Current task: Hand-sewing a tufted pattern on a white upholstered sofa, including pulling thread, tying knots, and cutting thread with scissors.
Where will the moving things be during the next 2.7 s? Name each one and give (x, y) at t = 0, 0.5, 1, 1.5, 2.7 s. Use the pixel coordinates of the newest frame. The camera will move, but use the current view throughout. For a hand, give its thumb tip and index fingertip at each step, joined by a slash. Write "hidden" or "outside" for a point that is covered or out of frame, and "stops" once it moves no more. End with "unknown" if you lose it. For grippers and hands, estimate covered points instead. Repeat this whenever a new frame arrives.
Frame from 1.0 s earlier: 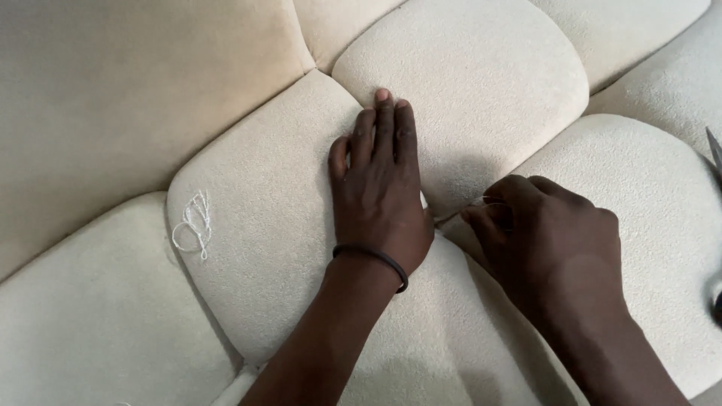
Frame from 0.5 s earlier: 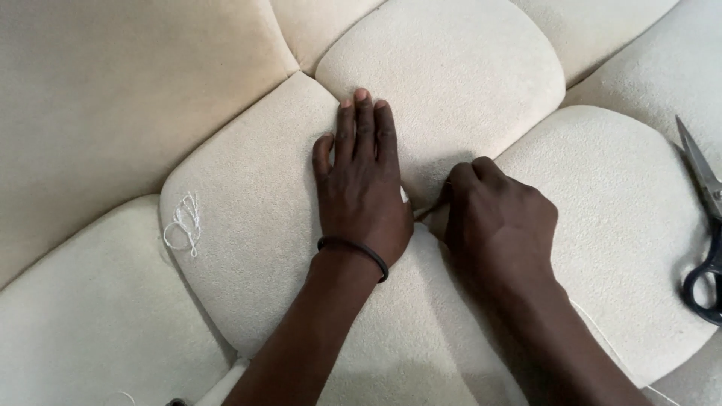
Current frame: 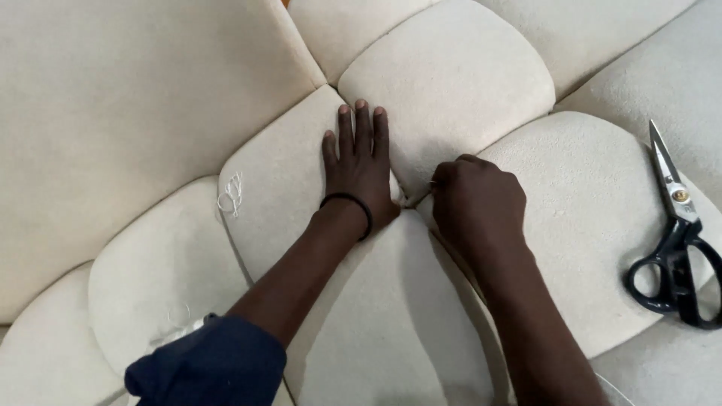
left hand: (397, 203)/(377, 109) (393, 188)/(380, 110) (394, 177)/(385, 108) (396, 188)/(381, 108) (399, 185)/(385, 104)
right hand: (455, 198)/(443, 192) (445, 198)/(444, 189) (434, 199)/(443, 196) (451, 194)/(445, 197) (449, 192)/(453, 200)

